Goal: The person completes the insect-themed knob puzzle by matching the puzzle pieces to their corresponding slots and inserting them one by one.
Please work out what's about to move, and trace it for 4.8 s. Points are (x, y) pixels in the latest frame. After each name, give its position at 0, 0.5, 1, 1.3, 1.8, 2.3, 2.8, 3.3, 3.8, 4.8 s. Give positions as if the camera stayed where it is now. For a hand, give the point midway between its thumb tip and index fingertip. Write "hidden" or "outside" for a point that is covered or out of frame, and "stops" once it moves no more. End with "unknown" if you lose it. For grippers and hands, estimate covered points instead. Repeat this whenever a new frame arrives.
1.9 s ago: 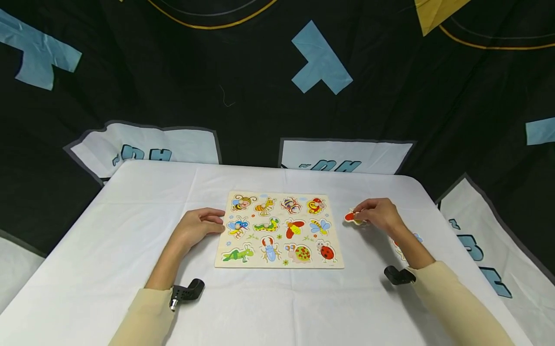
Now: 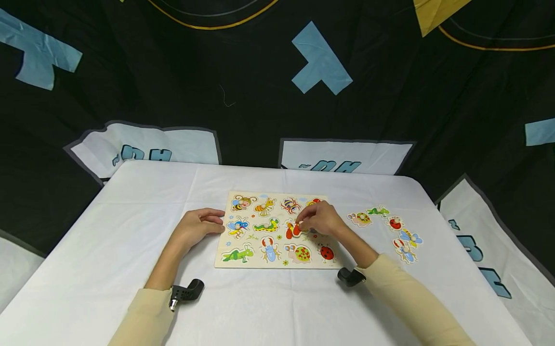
right hand: (292, 224) (286, 226) (285, 226) (284, 226) (283, 226) (283, 226) (284, 225) (297, 218) (312, 216) (358, 209)

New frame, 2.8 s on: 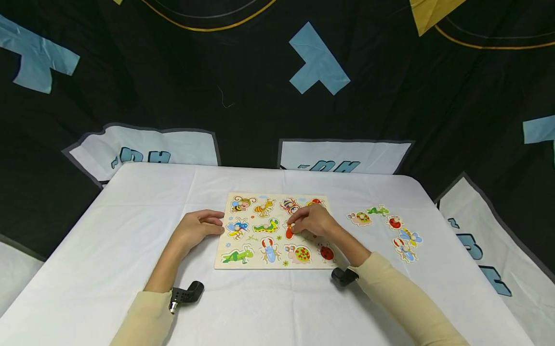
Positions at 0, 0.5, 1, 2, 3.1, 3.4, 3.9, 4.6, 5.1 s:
right hand: (283, 226) (297, 218) (311, 216) (358, 209) (395, 222) (398, 229) (401, 237) stops

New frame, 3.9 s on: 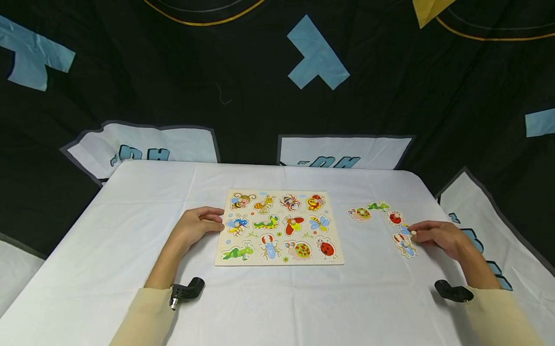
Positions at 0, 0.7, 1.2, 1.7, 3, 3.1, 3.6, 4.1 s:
blue butterfly puzzle piece: (409, 233) (408, 231) (408, 231) (407, 227) (376, 216) (373, 216) (353, 217) (339, 218)
right hand: (402, 233) (402, 232) (402, 232) (400, 228) (370, 216) (367, 216) (347, 216) (333, 217)

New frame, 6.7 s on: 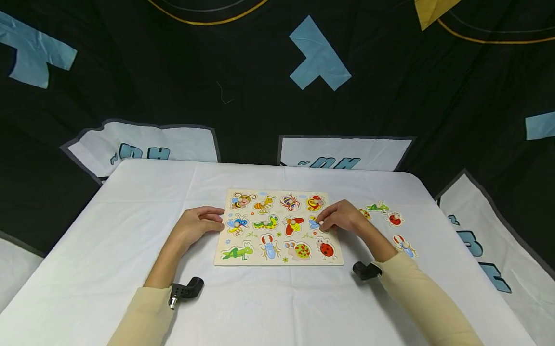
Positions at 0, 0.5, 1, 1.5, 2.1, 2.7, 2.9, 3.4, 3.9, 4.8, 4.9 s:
right hand: (312, 224) (312, 224) (312, 223) (315, 221) (331, 208) (348, 202) (355, 200) (368, 199) (371, 202) stops

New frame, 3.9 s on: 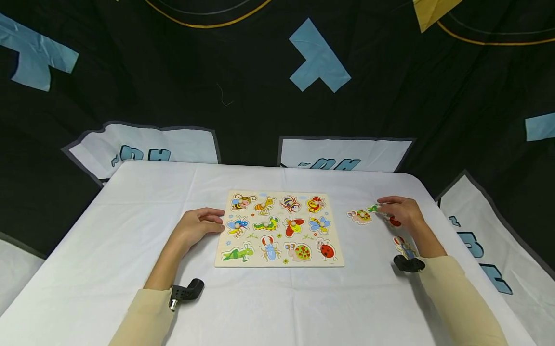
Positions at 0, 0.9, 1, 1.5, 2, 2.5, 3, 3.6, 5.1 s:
green grasshopper puzzle piece: (375, 209) (375, 209) (376, 209) (376, 209) (376, 208) (370, 203) (356, 203) (335, 205) (278, 224)
right hand: (371, 203) (370, 206) (370, 206) (371, 206) (371, 206) (366, 201) (351, 201) (331, 204) (277, 225)

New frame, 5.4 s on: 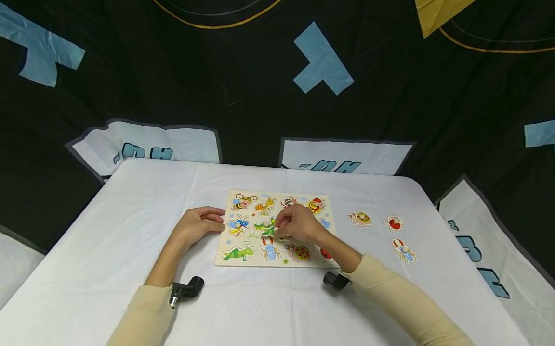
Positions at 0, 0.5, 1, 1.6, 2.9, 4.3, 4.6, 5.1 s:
green grasshopper puzzle piece: (271, 231) (259, 241) (246, 248) (238, 251) (234, 254) (238, 253) stops
right hand: (269, 232) (257, 242) (245, 248) (236, 251) (232, 253) (262, 233) (272, 229) (291, 226)

